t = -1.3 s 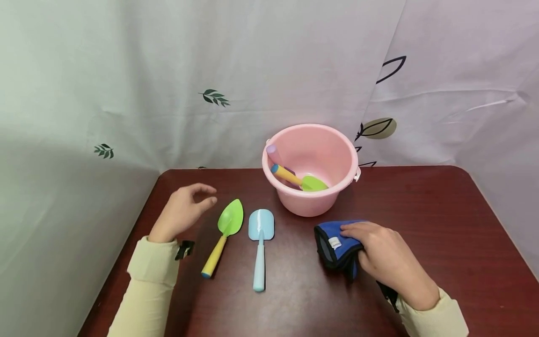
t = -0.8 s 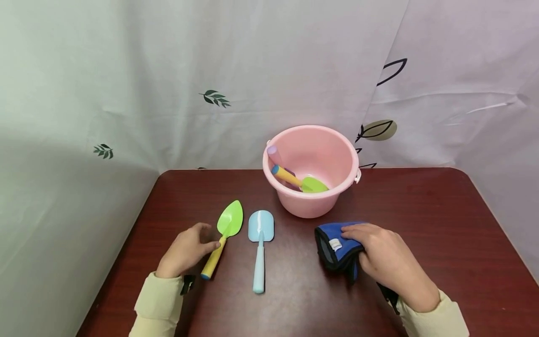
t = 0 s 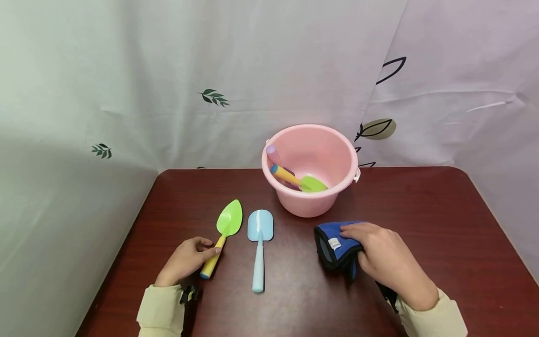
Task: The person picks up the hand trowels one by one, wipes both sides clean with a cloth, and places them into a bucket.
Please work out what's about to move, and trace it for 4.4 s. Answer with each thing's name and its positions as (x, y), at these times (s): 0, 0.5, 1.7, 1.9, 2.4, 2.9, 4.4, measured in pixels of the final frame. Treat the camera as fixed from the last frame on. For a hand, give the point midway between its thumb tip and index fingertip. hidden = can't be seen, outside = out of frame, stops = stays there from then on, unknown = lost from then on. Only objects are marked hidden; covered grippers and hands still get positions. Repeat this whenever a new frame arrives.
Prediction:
green trowel with yellow handle: (222, 238) (222, 238) (224, 237) (226, 236) (231, 238) (250, 249) (294, 252)
blue cloth with black trim: (341, 247) (341, 247) (342, 248) (342, 247) (341, 243) (337, 239) (318, 248)
left hand: (210, 252) (211, 257) (214, 255) (215, 254) (220, 256) (233, 268) (284, 265)
right hand: (351, 241) (351, 241) (351, 241) (351, 241) (353, 237) (353, 237) (327, 257)

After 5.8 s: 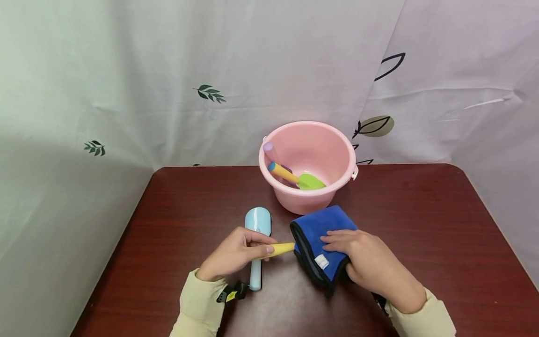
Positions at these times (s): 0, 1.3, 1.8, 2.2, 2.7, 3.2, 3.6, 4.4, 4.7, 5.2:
green trowel with yellow handle: (292, 246) (283, 246) (293, 253) (293, 253) (290, 251) (291, 247) (291, 247) (286, 243) (282, 243) (280, 240)
blue cloth with black trim: (325, 245) (334, 234) (320, 241) (315, 245) (314, 246) (318, 243) (323, 242) (332, 234) (339, 233) (346, 228)
left hand: (273, 252) (264, 250) (281, 255) (283, 257) (280, 253) (275, 249) (274, 250) (264, 247) (260, 247) (259, 245)
right hand: (337, 253) (355, 232) (336, 239) (328, 246) (323, 253) (331, 251) (337, 247) (350, 236) (360, 231) (369, 221)

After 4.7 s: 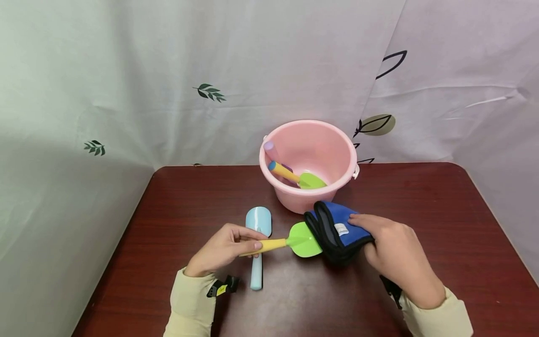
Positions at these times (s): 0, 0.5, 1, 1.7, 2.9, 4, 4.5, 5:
green trowel with yellow handle: (283, 242) (280, 239) (286, 235) (295, 241) (294, 245) (295, 236) (287, 235) (296, 237)
blue cloth with black trim: (340, 232) (347, 227) (344, 228) (338, 232) (319, 246) (340, 239) (353, 227) (340, 227)
left hand: (261, 247) (259, 245) (264, 237) (272, 244) (279, 246) (270, 240) (260, 239) (272, 243)
right hand: (361, 231) (370, 221) (368, 222) (362, 225) (328, 250) (355, 239) (371, 222) (362, 223)

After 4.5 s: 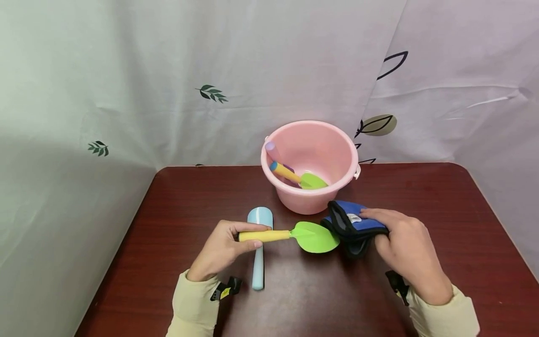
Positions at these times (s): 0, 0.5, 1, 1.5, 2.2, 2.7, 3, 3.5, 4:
green trowel with yellow handle: (288, 235) (297, 237) (309, 242) (303, 239) (302, 236) (298, 233) (291, 232) (275, 232) (261, 232)
blue cloth with black trim: (355, 227) (341, 227) (337, 231) (327, 238) (331, 237) (338, 235) (341, 235) (346, 243) (344, 248)
left hand: (262, 239) (273, 242) (288, 247) (288, 244) (282, 241) (274, 238) (267, 237) (251, 237) (232, 238)
right hand: (372, 222) (363, 223) (354, 229) (338, 243) (341, 243) (347, 240) (350, 242) stops

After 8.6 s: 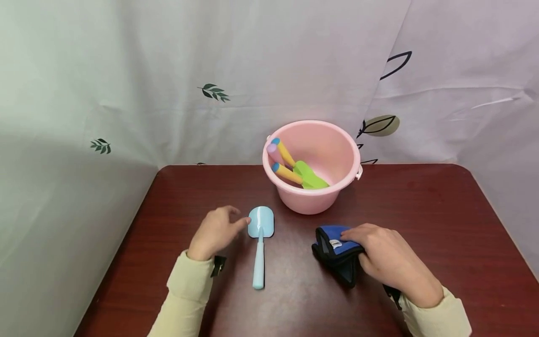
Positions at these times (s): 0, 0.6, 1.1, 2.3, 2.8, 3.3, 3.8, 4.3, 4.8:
light blue trowel: (260, 242) (260, 243) (261, 243) (255, 237) (270, 250) (287, 261) (298, 258) (296, 251) (296, 252)
blue cloth with black trim: (340, 252) (339, 252) (339, 252) (341, 242) (340, 237) (334, 238) (323, 246) stops
left hand: (239, 219) (257, 265) (261, 269) (253, 263) (259, 277) (272, 281) (283, 272) (281, 261) (279, 261)
right hand: (351, 246) (349, 246) (349, 246) (355, 236) (354, 233) (351, 236) (340, 246) (329, 253) (330, 257)

